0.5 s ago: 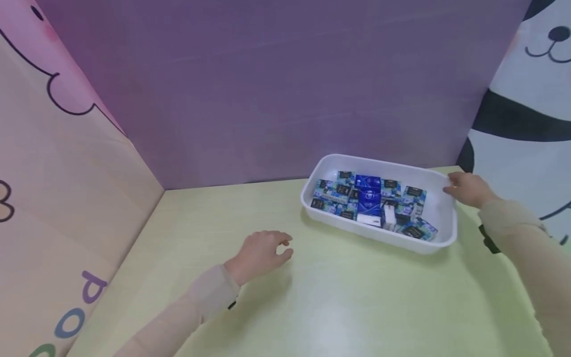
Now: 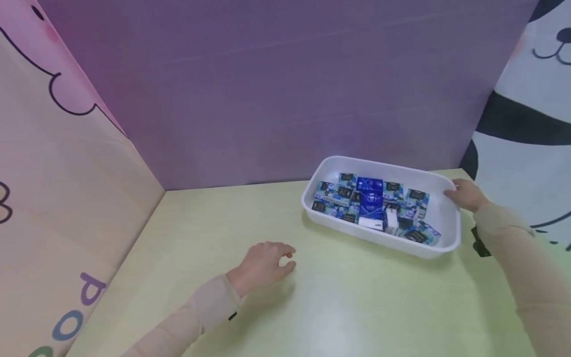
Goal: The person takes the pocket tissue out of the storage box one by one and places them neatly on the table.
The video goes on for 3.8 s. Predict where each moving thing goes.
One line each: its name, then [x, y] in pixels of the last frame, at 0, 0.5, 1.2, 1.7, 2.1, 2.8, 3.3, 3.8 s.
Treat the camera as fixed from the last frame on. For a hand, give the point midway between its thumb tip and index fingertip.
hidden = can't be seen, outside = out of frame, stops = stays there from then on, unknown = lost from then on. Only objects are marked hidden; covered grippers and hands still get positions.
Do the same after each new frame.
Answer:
floral tissue pack with black label: [342, 194] [342, 194] [342, 194] [342, 194] [343, 195] [343, 195] [341, 194] [339, 180]
left hand: [296, 257] [303, 249] [334, 198] [342, 192] [342, 194] [342, 197] [338, 197] [337, 187]

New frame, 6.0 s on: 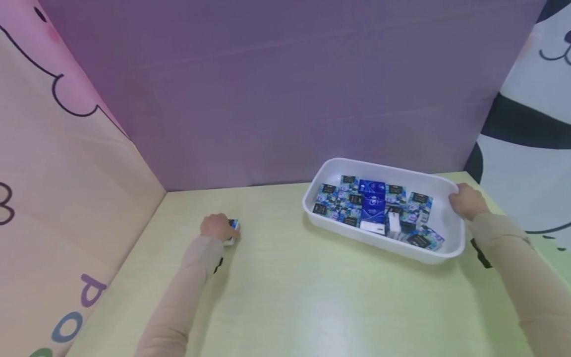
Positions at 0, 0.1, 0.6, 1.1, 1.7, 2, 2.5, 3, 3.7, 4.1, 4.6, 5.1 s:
left hand: [233, 232] [232, 234] [232, 239] [232, 240] [232, 240] [233, 238] [243, 226] [299, 217] [369, 210] [369, 208] [373, 207] [376, 206]

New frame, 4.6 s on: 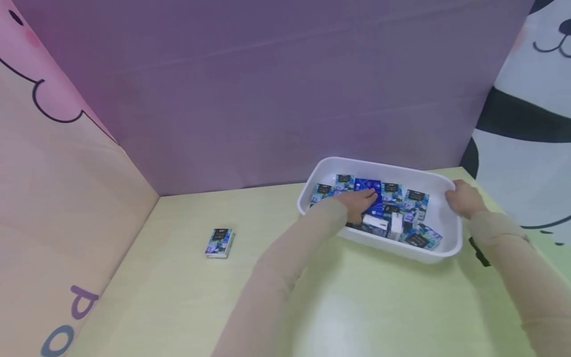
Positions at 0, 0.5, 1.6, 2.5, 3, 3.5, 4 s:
dark blue tissue pack: [372, 203] [373, 203] [364, 200] [302, 204] [270, 230] [253, 246] [249, 247]
left hand: [369, 206] [372, 205] [362, 196] [301, 201] [269, 227] [254, 243] [248, 245]

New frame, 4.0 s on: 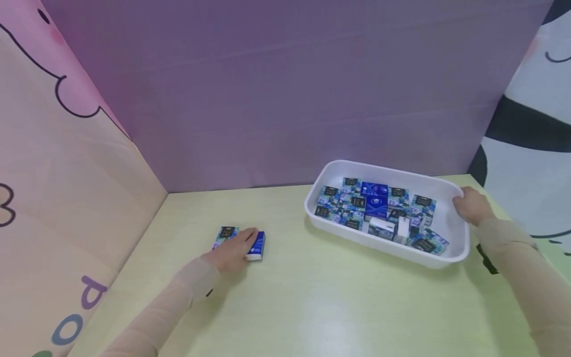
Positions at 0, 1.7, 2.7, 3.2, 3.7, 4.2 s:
dark blue tissue pack: [255, 245] [248, 239] [250, 240] [245, 234] stops
left hand: [255, 243] [246, 238] [255, 234] [314, 224] [362, 209] [374, 208]

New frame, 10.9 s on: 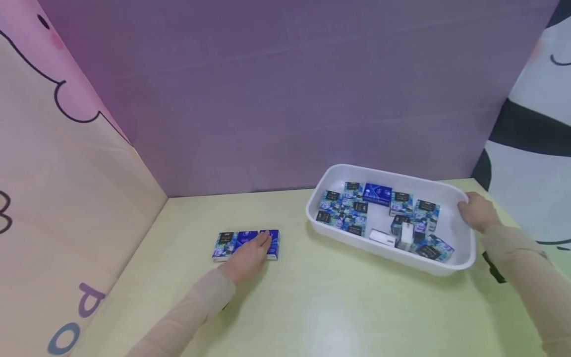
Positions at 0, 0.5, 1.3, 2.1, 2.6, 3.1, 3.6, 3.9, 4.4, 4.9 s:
left hand: [270, 246] [269, 246] [327, 233] [393, 237] [394, 241] [394, 242] stops

